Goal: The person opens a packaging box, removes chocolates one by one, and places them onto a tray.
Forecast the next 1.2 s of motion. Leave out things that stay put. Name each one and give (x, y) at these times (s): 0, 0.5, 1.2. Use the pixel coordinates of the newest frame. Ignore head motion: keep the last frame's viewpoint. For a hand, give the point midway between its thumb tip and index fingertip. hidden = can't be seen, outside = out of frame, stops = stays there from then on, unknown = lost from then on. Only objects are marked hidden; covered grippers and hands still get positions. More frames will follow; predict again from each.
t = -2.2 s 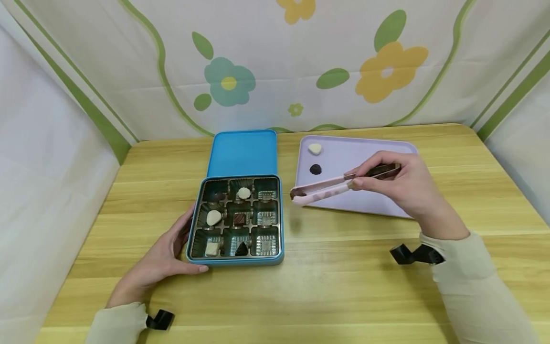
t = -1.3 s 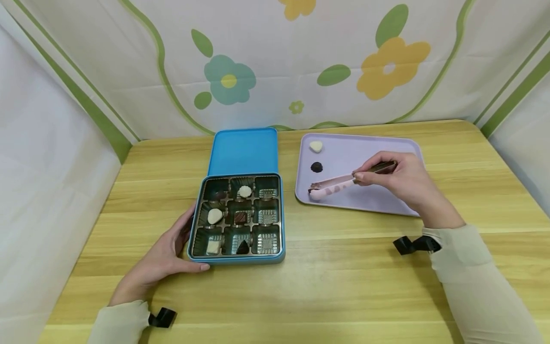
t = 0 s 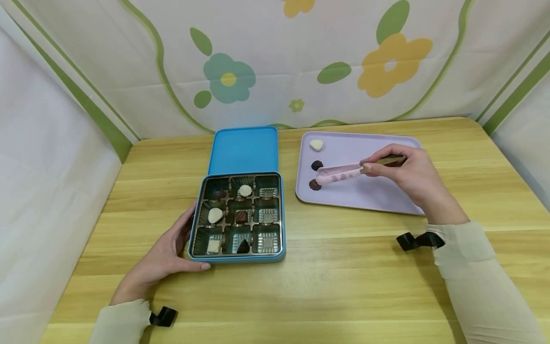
pink-tipped metal tongs: (359, 169) (353, 175) (345, 173)
right hand: (367, 163) (361, 170) (352, 168)

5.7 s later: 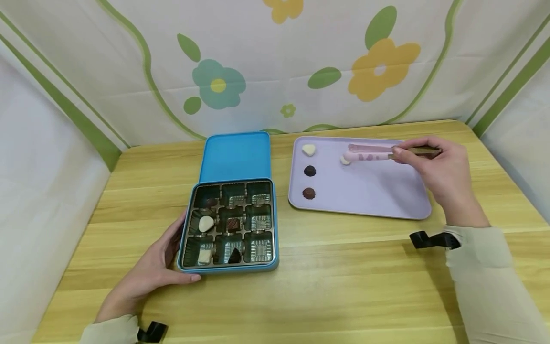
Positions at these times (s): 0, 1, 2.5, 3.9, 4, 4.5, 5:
pink-tipped metal tongs: (389, 152) (391, 151) (383, 161) (385, 157) (379, 156) (357, 155) (372, 155)
round white chocolate: (345, 160) (354, 153) (354, 151) (336, 148) (336, 148) (331, 149) (345, 155)
right hand: (399, 149) (400, 148) (391, 165) (393, 161) (389, 160) (362, 157) (380, 159)

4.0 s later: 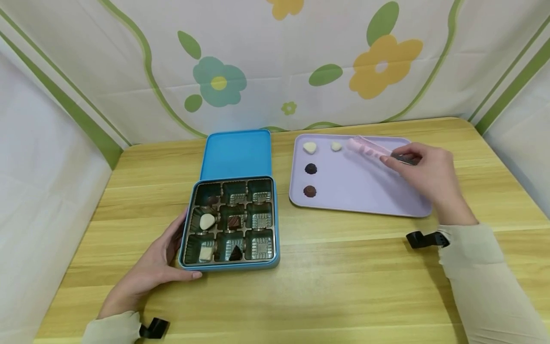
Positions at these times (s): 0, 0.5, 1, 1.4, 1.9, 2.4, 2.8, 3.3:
pink-tipped metal tongs: (381, 154) (359, 153) (374, 153) (379, 156) (378, 154) (381, 149) (344, 156) (273, 209)
round white chocolate: (336, 146) (332, 147) (346, 153) (349, 153) (352, 145) stops
right hand: (390, 158) (364, 155) (382, 157) (389, 160) (388, 157) (390, 152) (351, 161) (277, 214)

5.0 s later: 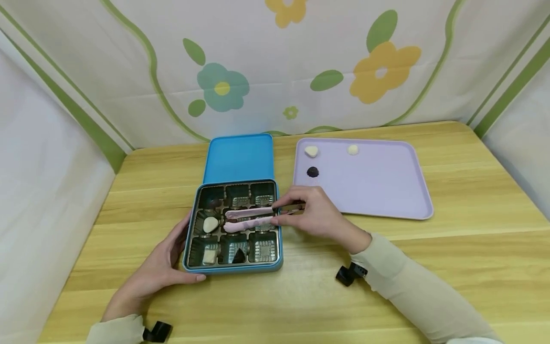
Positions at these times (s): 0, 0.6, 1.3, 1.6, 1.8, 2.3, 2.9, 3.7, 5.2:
pink-tipped metal tongs: (267, 216) (269, 216) (313, 203) (359, 192) (390, 188) (403, 181) (391, 178) (396, 169) (375, 167)
square brown chocolate: (234, 221) (234, 219) (269, 202) (315, 185) (345, 177) (363, 169) (355, 170) (352, 167) (346, 160)
right hand: (271, 217) (272, 216) (320, 207) (367, 195) (400, 192) (413, 183) (397, 181) (404, 173) (380, 170)

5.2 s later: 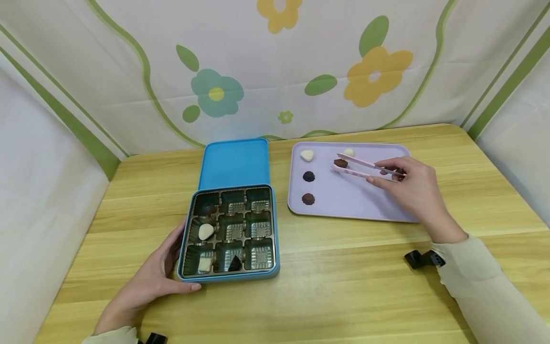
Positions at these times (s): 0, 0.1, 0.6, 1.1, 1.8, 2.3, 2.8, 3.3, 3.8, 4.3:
pink-tipped metal tongs: (370, 170) (370, 170) (378, 175) (399, 171) (398, 172) (399, 173) (388, 176) (390, 173) (338, 189) (282, 231)
square brown chocolate: (341, 163) (342, 164) (348, 168) (360, 170) (357, 171) (359, 170) (352, 171) stops
right hand: (376, 172) (375, 172) (385, 179) (406, 173) (406, 173) (408, 174) (398, 179) (400, 176) (343, 192) (287, 233)

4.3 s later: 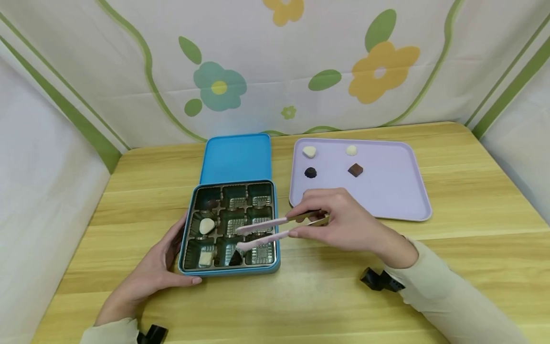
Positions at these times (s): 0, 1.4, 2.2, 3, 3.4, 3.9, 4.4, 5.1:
pink-tipped metal tongs: (284, 227) (271, 223) (348, 199) (404, 179) (399, 189) (406, 194) (404, 189) (406, 189)
dark triangular chocolate: (235, 258) (236, 236) (297, 202) (357, 173) (354, 190) (353, 196) (353, 189) (336, 192)
right hand: (289, 229) (273, 226) (358, 199) (417, 180) (408, 188) (415, 193) (412, 188) (413, 188)

